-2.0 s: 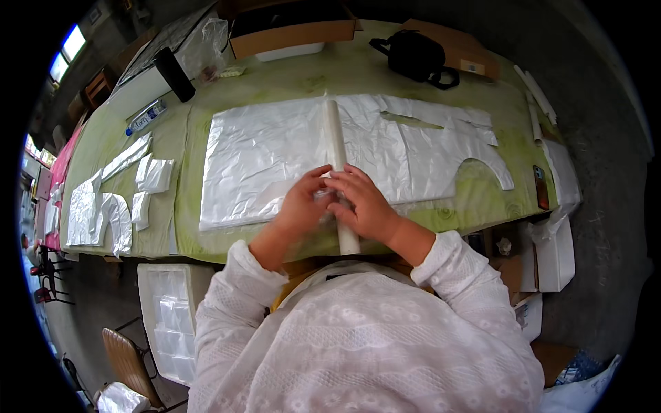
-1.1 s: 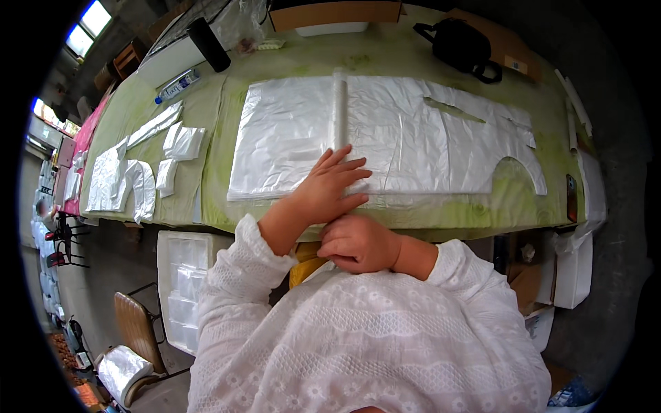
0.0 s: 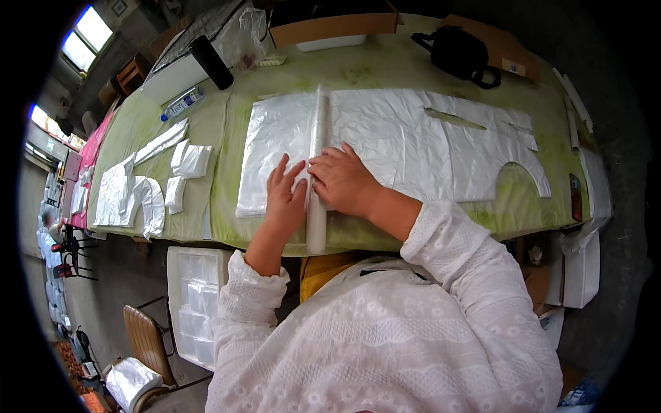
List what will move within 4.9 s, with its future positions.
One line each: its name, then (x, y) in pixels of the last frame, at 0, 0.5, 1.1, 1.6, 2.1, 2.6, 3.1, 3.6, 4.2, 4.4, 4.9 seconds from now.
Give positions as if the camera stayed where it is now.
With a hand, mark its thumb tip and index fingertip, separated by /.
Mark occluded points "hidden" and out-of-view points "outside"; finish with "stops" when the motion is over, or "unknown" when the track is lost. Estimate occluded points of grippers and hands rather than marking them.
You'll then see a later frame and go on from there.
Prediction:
white foam tube: (318, 168) (301, 169) (254, 154) (299, 189) (345, 218) (342, 202) (356, 189) (369, 166) (390, 183) (389, 199) (429, 192)
thin white plastic bag: (302, 153) (294, 156) (254, 150) (300, 172) (345, 205) (342, 188) (352, 170) (358, 149) (365, 143) (345, 136) (337, 160)
left hand: (302, 183)/(299, 162) (305, 186)/(300, 172) (266, 182)/(238, 157) (309, 208)/(304, 189) (358, 266)/(329, 221) (344, 246)/(324, 216) (360, 162)/(332, 126) (361, 126)/(333, 99) (373, 131)/(349, 102) (337, 109)/(319, 98) (341, 140)/(344, 133)
right hand: (318, 185)/(312, 170) (363, 236)/(351, 233) (383, 246)/(377, 242) (387, 243)/(382, 230) (351, 240)/(352, 246) (354, 245)/(349, 247) (374, 234)/(360, 232) (413, 227)/(399, 216) (419, 251)/(409, 241) (434, 282)/(425, 266) (462, 271)/(465, 249)

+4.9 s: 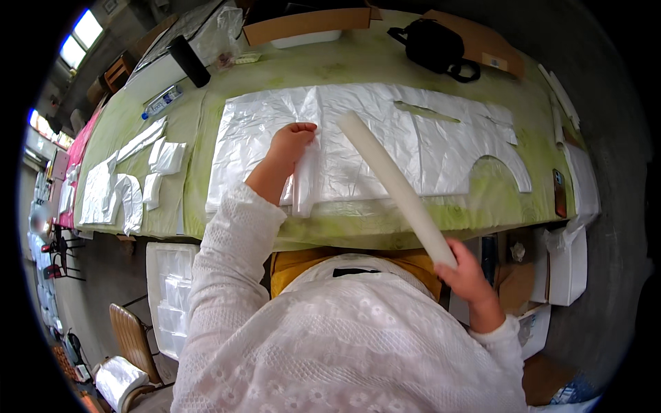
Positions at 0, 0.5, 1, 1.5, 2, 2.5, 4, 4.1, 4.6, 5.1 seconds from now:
white foam tube: (398, 186) (387, 151) (395, 150) stops
thin white plastic bag: (307, 155) (311, 187) (321, 209) (321, 209) (322, 209) (326, 196) (330, 212) (334, 212) (333, 192) (335, 186)
left hand: (310, 135)/(314, 128) (311, 209)/(311, 205) (326, 221)/(330, 215) (284, 255)/(295, 239) (318, 227)/(326, 192) (320, 221)/(324, 195) (336, 236)/(333, 191) (329, 235)/(335, 196) (321, 209)/(321, 200) (325, 196)/(318, 182)
right hand: (432, 267)/(437, 245) (424, 197)/(433, 176) (350, 203)/(338, 180) (339, 182)/(328, 166) (356, 216)/(333, 203) (340, 213)/(337, 204) (348, 230)/(347, 215) (357, 233)/(353, 220) (349, 201)/(353, 197) (349, 195)/(357, 196)

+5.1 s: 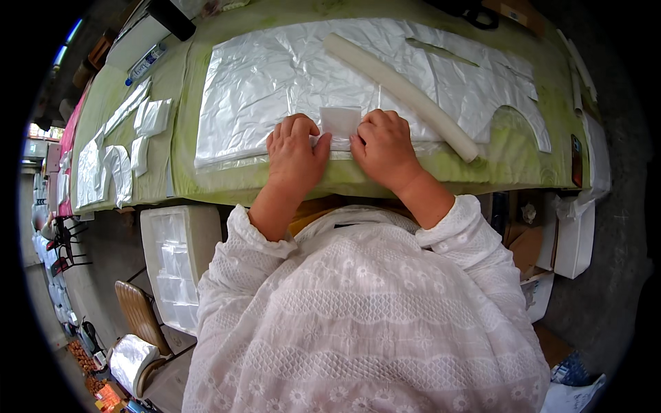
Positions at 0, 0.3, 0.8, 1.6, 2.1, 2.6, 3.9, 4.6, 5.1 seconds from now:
thin white plastic bag: (340, 126) (344, 136) (335, 155) (305, 187) (135, 151) (141, 148) (140, 154) stops
left hand: (327, 140)/(320, 125) (348, 158)/(348, 125) (324, 204)/(327, 195) (293, 193)/(291, 183) (127, 153)/(128, 143) (153, 143)/(132, 139) (328, 132)/(321, 108) (323, 136)/(320, 115) (319, 137)/(317, 117)
right hand: (355, 139)/(364, 139) (356, 137)/(358, 120) (347, 161)/(345, 133) (338, 179)/(338, 166) (339, 180)/(336, 172) (339, 182)/(334, 177) (417, 148)/(435, 123) (481, 100)/(487, 84) (456, 133)/(458, 116)

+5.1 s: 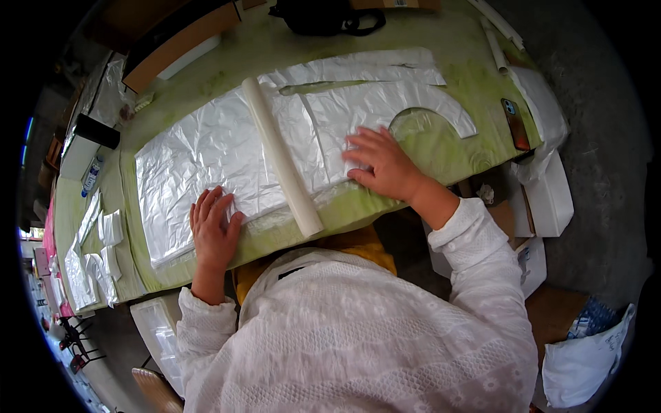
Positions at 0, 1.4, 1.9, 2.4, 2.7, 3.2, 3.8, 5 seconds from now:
white foam tube: (281, 157) (281, 157) (281, 157) (281, 157) (281, 157) (281, 157) (281, 157) (241, 173)
thin white plastic bag: (283, 152) (285, 141) (286, 138) (283, 140) (283, 135) (306, 136) (285, 143) (282, 143)
left hand: (236, 214)/(227, 197) (356, 138)/(351, 138) (353, 130)/(348, 127) (342, 120)/(344, 125) (331, 120)/(334, 125) (337, 90)/(332, 94) (194, 178)/(174, 159) (267, 173)/(257, 155)
right hand: (357, 162)/(354, 144) (378, 142)/(384, 125) (382, 149)/(387, 135) (387, 150)/(389, 140) (366, 136)/(363, 125) (362, 121)/(352, 95) (397, 98)/(421, 79) (288, 178)/(280, 159)

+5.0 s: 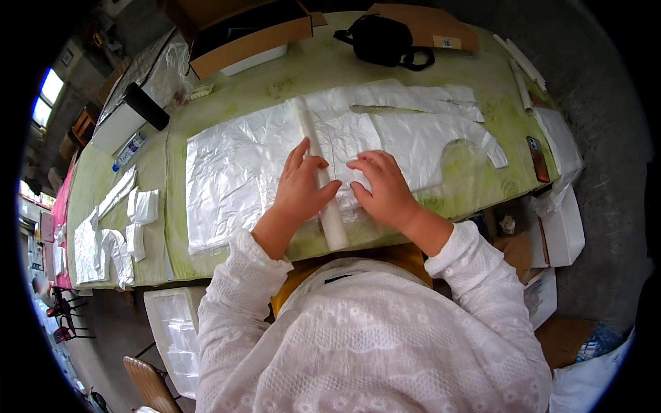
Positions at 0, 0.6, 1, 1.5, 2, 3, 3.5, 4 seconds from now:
white foam tube: (319, 171) (308, 173) (307, 172) (310, 173) (293, 176) (223, 193) (188, 192) (235, 194)
thin white plastic bag: (330, 160) (325, 156) (339, 161) (318, 158) (285, 161) (223, 182) (189, 183) (230, 173)
left hand: (331, 180)/(323, 162) (317, 195)/(315, 171) (315, 195)/(316, 172) (319, 191)/(317, 169) (288, 180)/(290, 169) (253, 204)/(243, 182) (215, 203)/(186, 184) (239, 190)/(217, 169)
right hand: (354, 186)/(351, 167) (353, 99)/(371, 83) (493, 106)/(511, 100) (347, 144)/(354, 112) (282, 210)/(276, 194) (291, 269)/(280, 270) (298, 263)/(289, 262) (293, 255)/(284, 217)

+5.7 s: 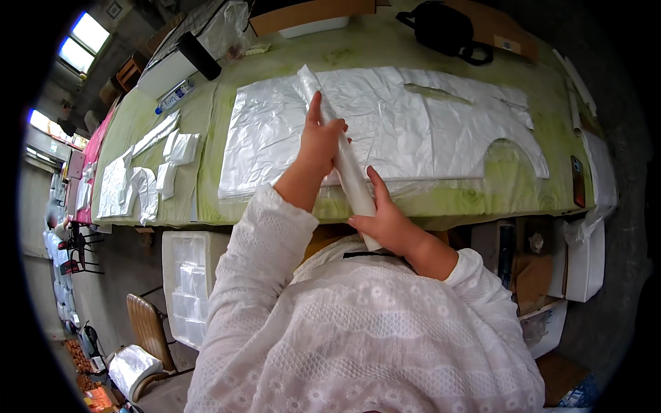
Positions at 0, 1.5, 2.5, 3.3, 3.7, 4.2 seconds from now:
white foam tube: (343, 160) (385, 120) (395, 126) stops
thin white plastic bag: (334, 139) (332, 165) (347, 182) (345, 171) (346, 176) (349, 151)
left hand: (341, 122)/(315, 96) (338, 210)/(343, 204) (368, 139)/(344, 109) (307, 112)/(297, 87) (339, 208)/(353, 180) (338, 181)/(332, 181)
right hand: (353, 223)/(368, 175) (423, 159)/(409, 128) (360, 220)/(344, 214) (365, 224)/(347, 217) (356, 216)/(344, 208) (358, 160)/(364, 165)

